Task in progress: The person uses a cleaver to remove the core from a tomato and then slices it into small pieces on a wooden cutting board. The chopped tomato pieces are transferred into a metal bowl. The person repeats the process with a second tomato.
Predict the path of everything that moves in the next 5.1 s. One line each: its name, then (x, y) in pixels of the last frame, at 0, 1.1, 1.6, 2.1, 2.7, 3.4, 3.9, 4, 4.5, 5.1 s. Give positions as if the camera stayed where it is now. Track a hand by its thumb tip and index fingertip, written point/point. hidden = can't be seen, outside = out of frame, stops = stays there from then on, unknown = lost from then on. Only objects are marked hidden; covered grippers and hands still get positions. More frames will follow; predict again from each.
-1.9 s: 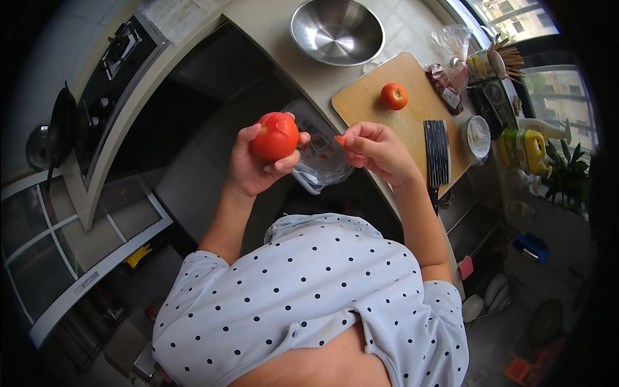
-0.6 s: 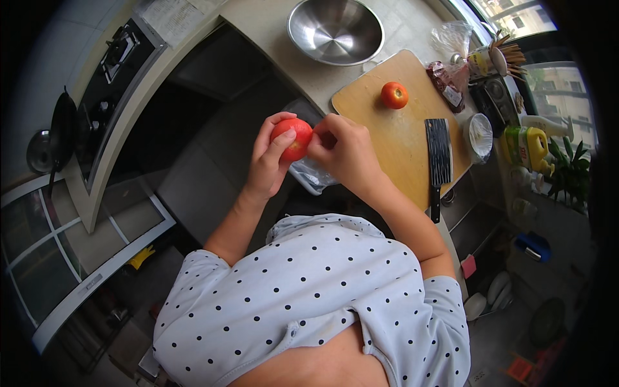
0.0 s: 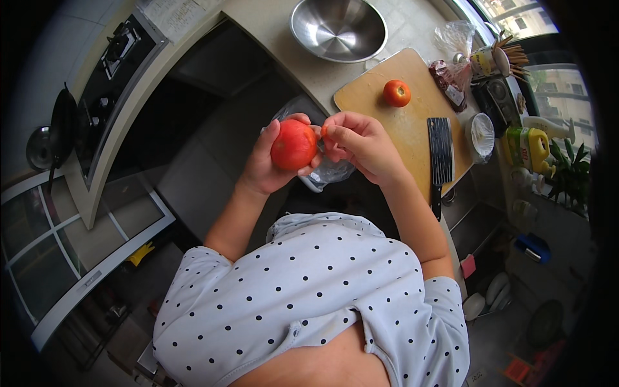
peeled red tomato: (294, 145) (285, 147) (300, 123) (321, 121) (397, 150) (409, 141) (427, 154) (427, 158) stops
black-handled cleaver: (440, 159) (440, 159) (440, 159) (440, 159) (441, 160) (440, 157) (471, 172) (476, 172) (458, 166) (444, 147)
scrap of tomato skin: (325, 133) (338, 127) hidden hidden hidden hidden hidden hidden hidden hidden
left hand: (269, 119)/(304, 122) (266, 132)/(301, 124) (303, 135)/(300, 103) (326, 132)/(321, 106) (397, 162)/(395, 136) (405, 154)/(406, 123) (423, 165)/(425, 141) (422, 168)/(425, 144) (426, 168)/(425, 150) (422, 170)/(422, 153)
right hand: (331, 131)/(325, 130) (345, 135)/(346, 129) (318, 151)/(316, 146) (308, 163)/(305, 160) (424, 184)/(430, 176) (422, 183)/(433, 174) (454, 195)/(455, 185) (457, 196)/(455, 187) (456, 200)/(444, 203) (441, 181)/(431, 188)

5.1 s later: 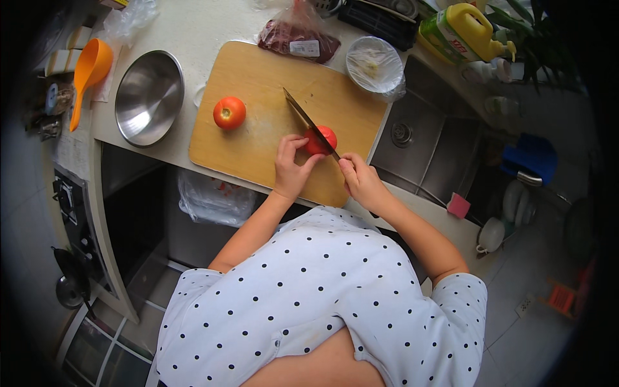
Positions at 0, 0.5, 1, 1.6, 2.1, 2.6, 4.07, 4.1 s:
black-handled cleaver: (313, 128) (306, 121) (309, 120) (342, 149) (325, 155) (304, 135) (325, 145) (325, 148)
right hand: (341, 161)/(341, 170) (333, 153)/(335, 157) (334, 159)/(339, 158) (357, 193)/(361, 176) (347, 188)/(352, 178) (331, 174)/(336, 161) (357, 186)/(356, 178) (357, 187)/(356, 179)

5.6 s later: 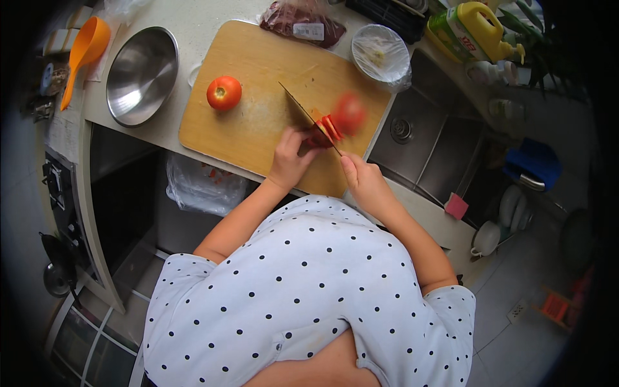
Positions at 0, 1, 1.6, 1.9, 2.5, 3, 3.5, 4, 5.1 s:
black-handled cleaver: (311, 119) (309, 127) (304, 109) (324, 141) (312, 141) (322, 134) (385, 146) (368, 158) (374, 137)
tomato half: (349, 112) (349, 112) (349, 112) (349, 112) (349, 112) (349, 112) (354, 98) (341, 77) (341, 77)
left hand: (319, 148)/(311, 132) (315, 149)/(307, 134) (317, 150)/(308, 136) (316, 148)/(305, 134) (313, 150)/(304, 134) (314, 146)/(306, 133) (354, 107)/(354, 77) (307, 143)/(337, 111) (337, 116)/(341, 102)
right hand: (345, 163)/(345, 162) (344, 169)/(344, 165) (333, 150)/(330, 150) (358, 181)/(355, 179) (343, 176)/(344, 170) (352, 181)/(350, 171) (380, 198)/(380, 185) (369, 202)/(373, 185) (373, 184)/(376, 170)

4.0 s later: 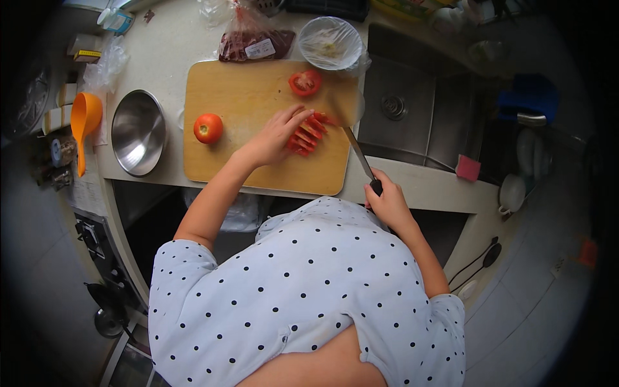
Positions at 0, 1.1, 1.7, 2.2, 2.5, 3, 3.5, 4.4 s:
peeled red tomato: (307, 135) (316, 133) (320, 143) stops
black-handled cleaver: (355, 145) (355, 124) (352, 125) (343, 130) (339, 120) (336, 127) (321, 111) (309, 104)
left hand: (294, 149)/(310, 112) (312, 116)/(312, 102) (321, 120)/(317, 112) (316, 118)/(312, 114) (311, 116)/(308, 113) (303, 111)/(300, 108) (301, 111)/(299, 110) (310, 135)/(302, 121)
right hand: (366, 188)/(368, 170) (367, 169)/(368, 155) (370, 169)/(367, 164) (367, 167)/(366, 162) (366, 157)/(364, 154) (368, 156)/(367, 153) (359, 143)/(356, 142) (347, 135)/(348, 145)

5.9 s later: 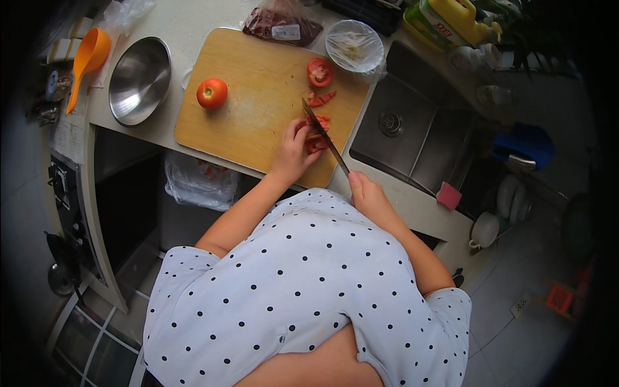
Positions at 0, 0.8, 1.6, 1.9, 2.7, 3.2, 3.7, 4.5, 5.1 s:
black-handled cleaver: (326, 137) (315, 127) (328, 148) (325, 142) (289, 112) (331, 149) (329, 168) (339, 163) (330, 165)
left hand: (319, 149)/(311, 125) (316, 149)/(311, 129) (312, 151)/(308, 127) (312, 149)/(306, 128) (309, 147)/(303, 128) (304, 157)/(303, 139) (303, 163)/(301, 153) (316, 159)/(317, 148) (315, 157)/(314, 152)
right hand: (350, 174)/(346, 176) (337, 166)/(336, 159) (356, 183)/(354, 198) (349, 176)/(349, 191) (319, 152)/(320, 149) (358, 185)/(356, 201) (359, 203)/(358, 211) (365, 207)/(361, 209) (355, 204)/(357, 211)

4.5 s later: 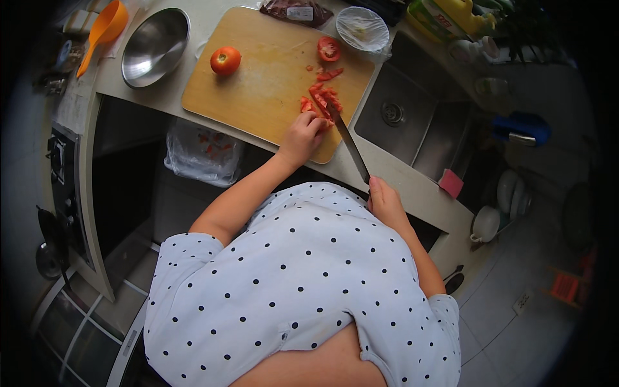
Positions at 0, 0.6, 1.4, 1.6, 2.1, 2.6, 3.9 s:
black-handled cleaver: (344, 135) (335, 137) (335, 147) (319, 130) (325, 116) (328, 116) (314, 92)
left hand: (321, 134)/(322, 122) (320, 131)/(319, 125) (311, 132)/(313, 128) (312, 132)/(313, 127) (290, 99)/(290, 90) (299, 105)/(295, 101) (289, 100)/(296, 91)
right hand: (371, 178)/(365, 185) (360, 175)/(361, 186) (363, 180)/(362, 188) (347, 165)/(346, 169) (352, 151)/(349, 170) (350, 152)/(347, 172) (337, 129)/(330, 148)

